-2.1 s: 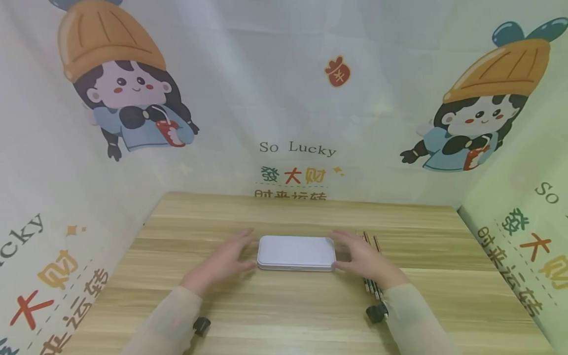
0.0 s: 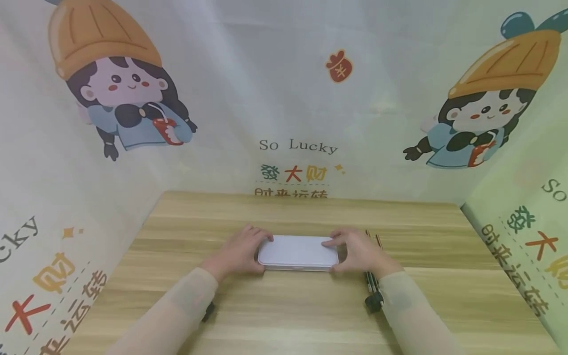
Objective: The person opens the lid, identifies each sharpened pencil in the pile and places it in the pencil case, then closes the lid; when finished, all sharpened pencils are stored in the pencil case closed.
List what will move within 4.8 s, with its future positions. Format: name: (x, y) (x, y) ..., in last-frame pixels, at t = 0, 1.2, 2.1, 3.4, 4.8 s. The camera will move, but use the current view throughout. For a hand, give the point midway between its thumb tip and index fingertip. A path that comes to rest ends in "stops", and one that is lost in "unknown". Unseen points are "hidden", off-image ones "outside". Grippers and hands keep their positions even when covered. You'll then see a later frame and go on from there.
white pencil case lid: (298, 250) (299, 241) (298, 225) stops
right hand: (317, 251) (319, 238) (325, 215) (322, 213) (350, 245)

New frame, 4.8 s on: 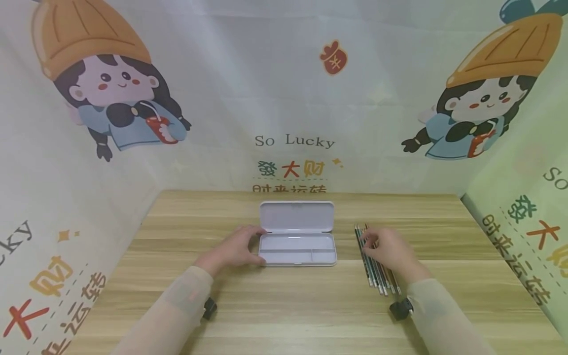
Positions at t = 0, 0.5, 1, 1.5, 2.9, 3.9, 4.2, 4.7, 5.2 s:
black pencil: (364, 256) (364, 257) (356, 256) (355, 257) (333, 230) (301, 241) (296, 249) hidden hidden
right hand: (350, 240) (347, 242) (341, 244) (341, 244) (322, 227) (294, 238) (292, 241) (297, 236) (308, 232)

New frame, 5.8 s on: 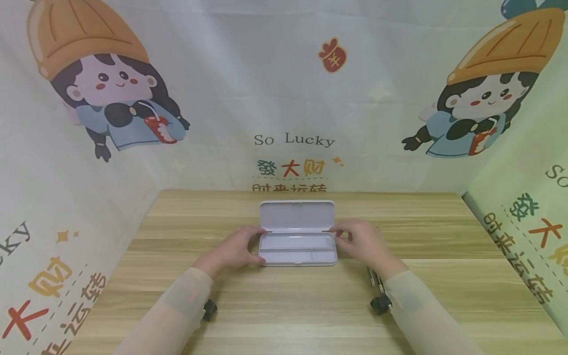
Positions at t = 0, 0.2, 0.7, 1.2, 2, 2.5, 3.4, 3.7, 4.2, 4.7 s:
teal pencil: (366, 250) (366, 250) (366, 250) (366, 250) (364, 254) (362, 250) (354, 238) (349, 237) (322, 237) (301, 241)
right hand: (323, 231) (327, 231) (342, 235) (349, 242) (347, 245) (348, 243) (340, 230) (335, 230) (314, 233) (295, 237)

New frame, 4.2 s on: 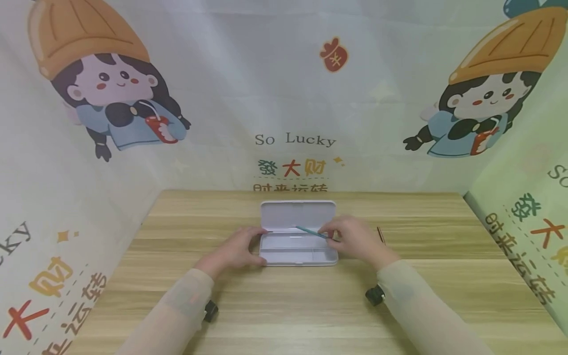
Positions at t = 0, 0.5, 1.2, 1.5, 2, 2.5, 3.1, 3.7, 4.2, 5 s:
teal pencil: (323, 237) (302, 241) (297, 246) stops
right hand: (314, 233) (296, 237) (293, 240) (294, 235) (304, 236) (328, 235) (352, 241) (356, 245) (354, 247) (352, 243)

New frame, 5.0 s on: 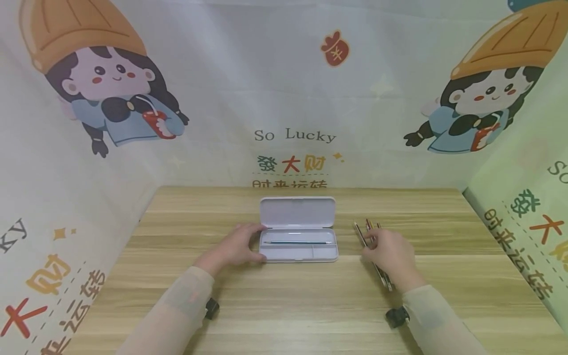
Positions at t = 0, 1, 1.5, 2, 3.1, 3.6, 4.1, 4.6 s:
black pencil: (369, 251) (339, 232) (316, 234) (300, 236) stops
right hand: (352, 239) (326, 226) (303, 229) (290, 232) (293, 228) (316, 221) (335, 223) (350, 228)

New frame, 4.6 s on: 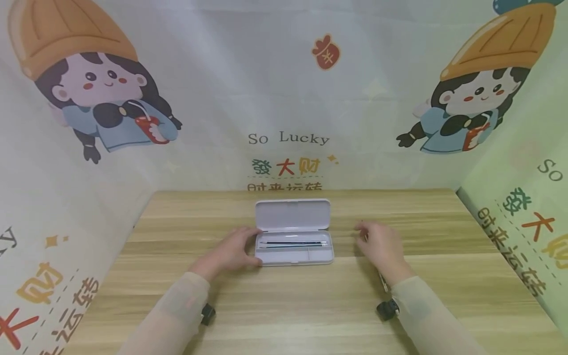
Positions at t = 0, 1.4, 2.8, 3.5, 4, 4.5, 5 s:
dark blue striped pencil: hidden (372, 258) (358, 241) (319, 237) (298, 237) (289, 239) (288, 240)
right hand: (346, 230) (353, 239) (340, 230) (306, 232) (287, 233) (279, 234) (278, 234)

